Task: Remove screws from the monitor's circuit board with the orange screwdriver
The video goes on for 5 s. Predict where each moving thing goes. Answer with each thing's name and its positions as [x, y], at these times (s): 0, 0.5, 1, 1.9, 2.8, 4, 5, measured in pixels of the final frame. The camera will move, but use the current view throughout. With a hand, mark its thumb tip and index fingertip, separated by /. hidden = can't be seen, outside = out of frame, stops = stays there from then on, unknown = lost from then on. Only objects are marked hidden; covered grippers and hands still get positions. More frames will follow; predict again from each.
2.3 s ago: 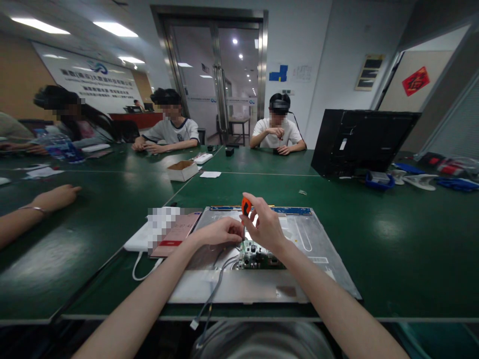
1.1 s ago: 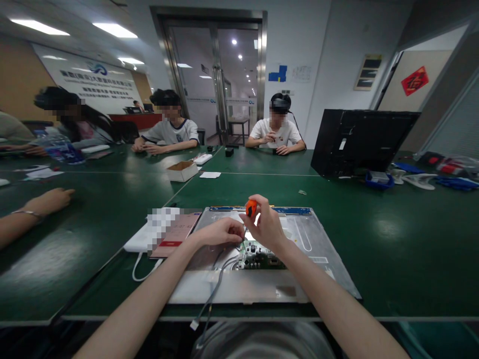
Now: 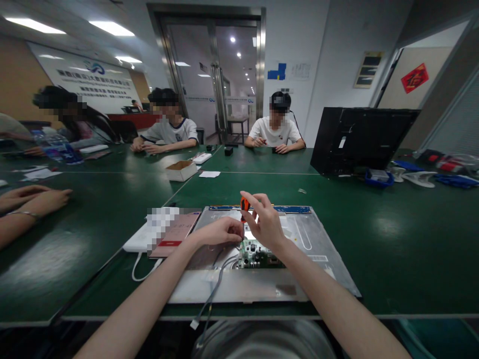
right hand: [245, 210]/[240, 195] [245, 211]/[251, 198] [244, 212]/[240, 196] [244, 212]/[244, 198] [244, 214]/[246, 198] [245, 213]/[249, 197] [240, 214]/[242, 197]

